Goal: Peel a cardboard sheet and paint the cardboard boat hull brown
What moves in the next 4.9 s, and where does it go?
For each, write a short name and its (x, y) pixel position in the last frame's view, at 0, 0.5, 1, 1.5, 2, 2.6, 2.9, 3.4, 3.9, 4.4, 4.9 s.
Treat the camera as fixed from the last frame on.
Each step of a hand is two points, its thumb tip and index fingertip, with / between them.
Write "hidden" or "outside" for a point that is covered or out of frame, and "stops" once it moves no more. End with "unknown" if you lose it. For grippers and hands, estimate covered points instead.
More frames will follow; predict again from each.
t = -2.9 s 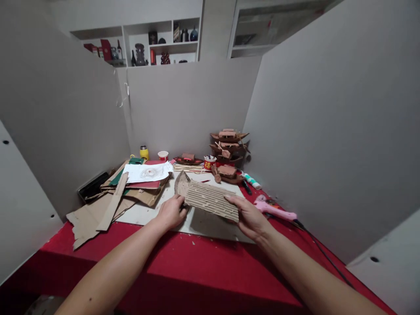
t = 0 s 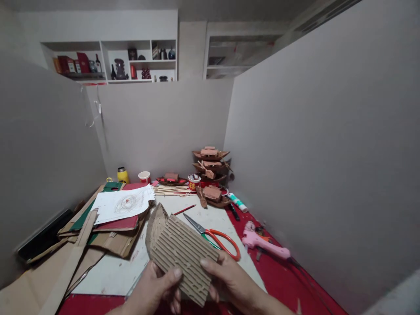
corrugated cardboard sheet: (184, 257) (183, 263) (182, 268) (183, 260) (189, 254) (187, 272) (188, 271) (183, 256) (188, 268) (189, 267) (189, 264)
left hand: (182, 268)/(182, 285) (185, 275)/(186, 290) (185, 277)/(191, 309) (171, 260)/(167, 284) (176, 264)/(176, 274) (184, 276)/(188, 265) (187, 279)/(190, 268) (180, 265)/(180, 265) (182, 266)/(191, 270) (192, 291)/(196, 287) (193, 289)/(196, 279)
right hand: (201, 262)/(194, 267) (195, 274)/(196, 278) (196, 265)/(196, 277) (196, 288)/(197, 299) (195, 290)/(203, 310) (201, 286)/(193, 260) (193, 296)/(186, 261) (192, 308)/(193, 311) (197, 290)/(189, 283) (196, 285)/(188, 282) (201, 274)/(196, 273)

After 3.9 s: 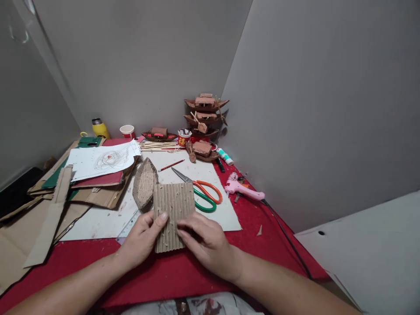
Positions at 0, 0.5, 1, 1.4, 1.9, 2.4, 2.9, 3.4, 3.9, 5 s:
corrugated cardboard sheet: (174, 215) (175, 214) (175, 212) (182, 216) (184, 221) (190, 218) (187, 216) (186, 214) (184, 210) (180, 205)
left hand: (169, 215)/(177, 216) (178, 233)/(181, 229) (179, 231)/(182, 222) (183, 233)/(186, 221) (183, 237)/(189, 226) (181, 235)/(182, 238) (177, 231)/(177, 235) (175, 228)/(175, 234) (171, 224)/(172, 227) (168, 221)/(170, 219)
right hand: (183, 232)/(175, 228) (182, 227)/(174, 225) (187, 219)/(182, 218) (185, 229)/(178, 224) (180, 223)/(175, 220) (186, 217)/(183, 217) (187, 222)/(182, 214) (189, 222)/(184, 220) (185, 242)/(183, 244) (186, 247)/(184, 251)

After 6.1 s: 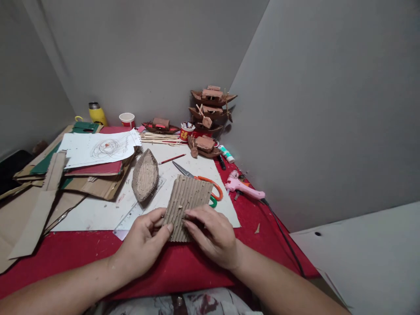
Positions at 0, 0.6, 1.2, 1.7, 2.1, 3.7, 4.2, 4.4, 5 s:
corrugated cardboard sheet: (186, 208) (190, 214) (190, 212) (189, 213) (189, 209) (75, 145) (68, 155) stops
cardboard boat hull: (145, 176) (145, 176) (145, 176) (145, 176) (145, 176) (145, 176) (145, 176) (145, 176) (153, 179)
left hand: (176, 224)/(182, 220) (177, 232)/(180, 239) (176, 231)/(186, 230) (176, 228)/(179, 234) (175, 227)/(185, 224) (62, 154)/(53, 145) (110, 167)/(108, 160) (131, 177)/(129, 170) (145, 185)/(148, 188)
right hand: (189, 222)/(185, 215) (191, 219)/(184, 216) (191, 220)/(184, 214) (190, 227)/(185, 230) (193, 224)/(188, 219) (183, 236)/(184, 247) (188, 212)/(188, 220) (190, 198)/(191, 205) (202, 186)/(199, 182)

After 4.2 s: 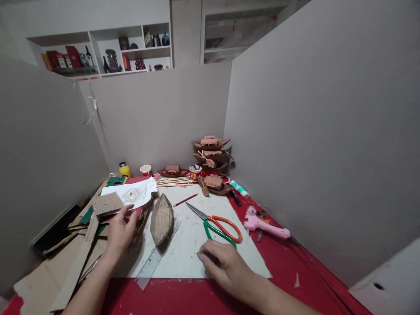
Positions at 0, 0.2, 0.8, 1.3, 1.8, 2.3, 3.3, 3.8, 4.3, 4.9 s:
cardboard boat hull: (162, 220) (162, 220) (170, 221) (182, 231) (174, 234) (185, 240) (200, 264) (196, 257) (195, 258) (202, 270)
orange and green scissors: (215, 224) (215, 224) (210, 222) (212, 224) (209, 225) (215, 225) (197, 201) (205, 201) stops
red paper cup of brown paint: (195, 172) (195, 172) (195, 172) (195, 172) (195, 172) (195, 172) (195, 172) (195, 172) (195, 171) (190, 209)
blue paintbrush: hidden hidden hidden hidden hidden hidden hidden hidden (199, 169) (198, 204)
left hand: (137, 212)/(135, 206) (152, 220)/(150, 214) (164, 228)/(167, 230) (167, 223)/(168, 220) (164, 211)/(163, 203) (165, 214)/(163, 212) (173, 243)/(176, 250) (177, 240)/(178, 253) (175, 240)/(178, 247) (155, 241)/(157, 240)
right hand: (201, 254)/(203, 263) (204, 239)/(207, 248) (215, 227)/(213, 222) (225, 233)/(219, 221) (223, 233)/(212, 218) (229, 236)/(221, 217) (212, 208)/(204, 199) (202, 175)/(203, 172) (197, 170)/(198, 167) (195, 208)/(193, 209)

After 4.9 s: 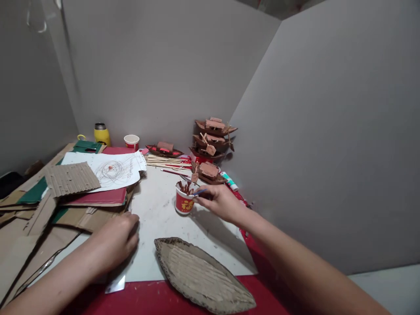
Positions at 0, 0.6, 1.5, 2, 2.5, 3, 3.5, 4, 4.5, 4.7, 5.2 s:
cardboard boat hull: (202, 277) (202, 276) (194, 257) (193, 259) (195, 257) (195, 257) (197, 259) (198, 260) (197, 262) (198, 262) (203, 261)
blue paintbrush: (199, 194) (206, 206) (229, 207) (202, 230) (210, 232) (216, 233) (218, 235) (216, 238) (211, 245) (221, 243) (223, 204)
left hand: (140, 237)/(142, 234) (171, 276)/(175, 234) (166, 233)/(162, 225) (165, 235)/(163, 228) (167, 234)/(168, 231) (168, 235)/(169, 231) (170, 236)/(170, 235) (172, 244)/(168, 226) (175, 254)/(173, 231) (175, 256)/(175, 234) (174, 246)/(176, 233)
right hand: (195, 198)/(191, 199) (198, 207)/(193, 205) (235, 203)/(232, 205) (207, 228)/(200, 230) (213, 231)/(206, 235) (217, 234)/(209, 236) (222, 234)/(214, 238) (217, 243)/(209, 240) (216, 249)/(205, 244) (219, 244)/(213, 247) (223, 200)/(218, 205)

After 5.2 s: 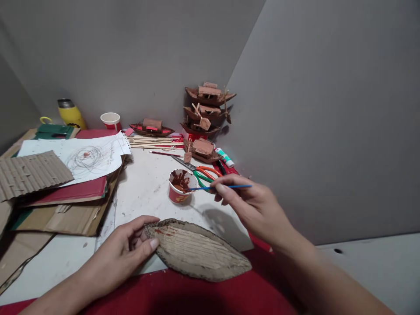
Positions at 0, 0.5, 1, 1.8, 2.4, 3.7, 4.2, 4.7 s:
cardboard boat hull: (196, 250) (197, 253) (190, 250) (187, 247) (184, 245) (179, 236) (180, 229) (172, 278)
blue paintbrush: (218, 188) (207, 176) (229, 181) (197, 223) (198, 229) (214, 229) (206, 221) (202, 249)
left hand: (162, 242)/(165, 225) (154, 228)/(157, 227) (144, 230)/(143, 239) (145, 234)/(149, 231) (147, 234)/(150, 230) (153, 244)/(144, 255) (157, 223)/(148, 243) (173, 238)/(171, 249)
right hand: (218, 184)/(211, 189) (206, 173)/(203, 177) (239, 175)/(238, 179) (207, 221)/(203, 226) (207, 235)/(195, 232) (217, 232)/(208, 229) (212, 220)/(206, 226) (207, 248)/(201, 256)

